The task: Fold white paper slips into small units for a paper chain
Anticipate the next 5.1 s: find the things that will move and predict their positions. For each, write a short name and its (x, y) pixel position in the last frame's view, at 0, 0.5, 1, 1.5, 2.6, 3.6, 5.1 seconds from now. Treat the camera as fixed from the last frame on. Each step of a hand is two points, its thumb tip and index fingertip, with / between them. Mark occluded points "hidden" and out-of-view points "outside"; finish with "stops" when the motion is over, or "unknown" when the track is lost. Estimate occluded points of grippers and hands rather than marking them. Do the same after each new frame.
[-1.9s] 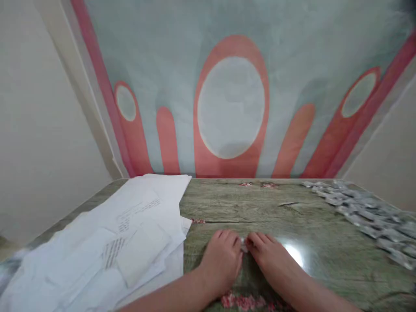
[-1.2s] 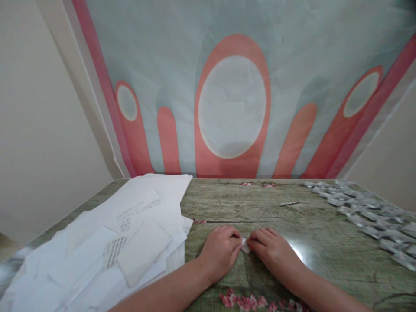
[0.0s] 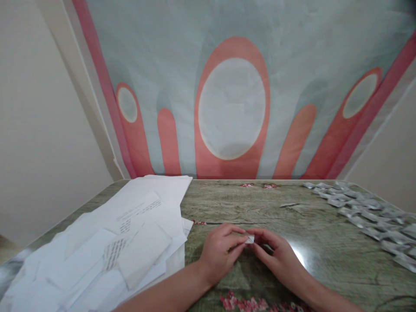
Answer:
left hand: (246, 245)/(252, 242) (240, 248)/(244, 250) (242, 251)/(243, 251) (242, 247)/(244, 250) (242, 242)/(240, 240) (245, 244)/(242, 243) (246, 244)/(244, 247)
right hand: (252, 245)/(246, 236) (253, 245)/(250, 249) (252, 247)/(249, 252) (251, 245)/(250, 253) (250, 242)/(253, 247) (248, 243)/(249, 244) (247, 243)/(250, 254)

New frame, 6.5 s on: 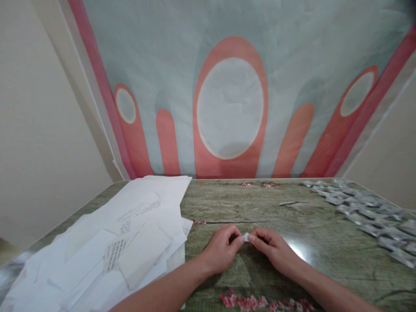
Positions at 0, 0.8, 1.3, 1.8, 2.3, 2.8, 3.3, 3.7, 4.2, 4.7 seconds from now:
left hand: (243, 239)/(241, 244) (244, 241)/(243, 246) (245, 245)/(245, 249) (245, 238)/(245, 241) (245, 238)/(244, 242) (241, 238)/(240, 241) (241, 237)/(240, 236) (239, 237)/(240, 238) (242, 242)/(243, 241) (242, 240)/(243, 241)
right hand: (248, 236)/(256, 249) (247, 242)/(250, 249) (247, 242)/(252, 251) (250, 241)/(251, 248) (249, 241)/(249, 247) (249, 240)/(250, 245) (250, 238)/(250, 243) (249, 239)/(247, 242) (248, 241)/(243, 241) (249, 239)/(248, 244)

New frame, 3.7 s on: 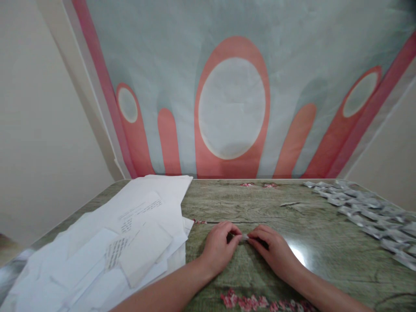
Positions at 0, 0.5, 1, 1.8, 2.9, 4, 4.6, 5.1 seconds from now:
small folded white paper unit: (244, 237) (245, 239) (245, 241) (245, 243) (246, 240) (244, 236) (244, 233) (244, 229)
left hand: (240, 237)/(241, 238) (243, 242)/(243, 241) (243, 240)/(244, 241) (243, 243)/(244, 242) (244, 237)/(244, 240) (244, 236)/(245, 238) (242, 233)/(242, 235) (238, 225)/(237, 228)
right hand: (250, 240)/(247, 243) (249, 241)/(244, 241) (250, 240)/(249, 244) (247, 242)/(246, 244) (250, 237)/(249, 244) (252, 234)/(252, 241) (252, 235)/(250, 239) (253, 232)/(252, 235)

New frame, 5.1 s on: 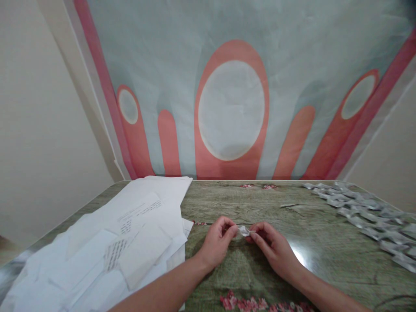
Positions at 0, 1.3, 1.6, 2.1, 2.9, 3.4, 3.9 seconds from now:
small folded white paper unit: (244, 231) (244, 235) (245, 237) (244, 232) (249, 266) stops
left hand: (238, 227)/(237, 229) (242, 237)/(243, 237) (245, 239)/(244, 241) (238, 232)/(238, 231) (242, 269)/(249, 268) (243, 270)/(250, 263) (244, 273)/(248, 260)
right hand: (252, 233)/(251, 236) (250, 237)/(248, 240) (249, 240)/(248, 245) (251, 235)/(248, 236) (256, 264)/(253, 272) (257, 266)/(252, 268) (263, 265)/(255, 259)

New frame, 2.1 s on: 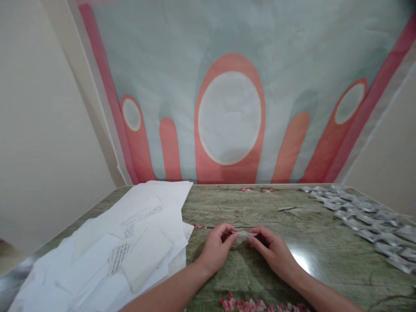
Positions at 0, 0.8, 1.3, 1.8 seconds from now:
small folded white paper unit: (243, 235) (248, 268) stops
left hand: (238, 235)/(238, 234) (242, 271)/(248, 270) (243, 272)/(250, 265) (243, 275)/(247, 262)
right hand: (250, 238)/(247, 239) (255, 267)/(252, 275) (256, 268)/(252, 271) (261, 267)/(254, 261)

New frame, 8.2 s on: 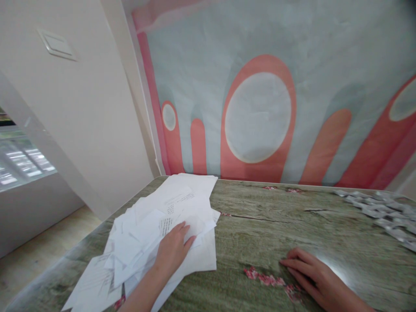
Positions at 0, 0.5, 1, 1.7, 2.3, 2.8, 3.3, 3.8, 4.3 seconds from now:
white lined paper slip: (190, 227) (190, 228) (192, 221) (269, 266) (273, 254) (270, 254) (269, 252) stops
left hand: (191, 236)/(189, 227) (186, 229)/(187, 229) (188, 227)/(186, 234) (273, 248)/(276, 248) (271, 267)/(270, 272) (264, 258)/(268, 245) outside/(280, 266) (293, 311)/(280, 262) (292, 309)/(279, 260)
right hand: (291, 272)/(277, 265) (291, 271)/(279, 267) (291, 269)/(280, 268) (295, 277)/(283, 268) (291, 270)/(283, 271) (280, 250)/(284, 259) (281, 249)/(285, 257) (282, 249)/(278, 249) (281, 247)/(279, 251)

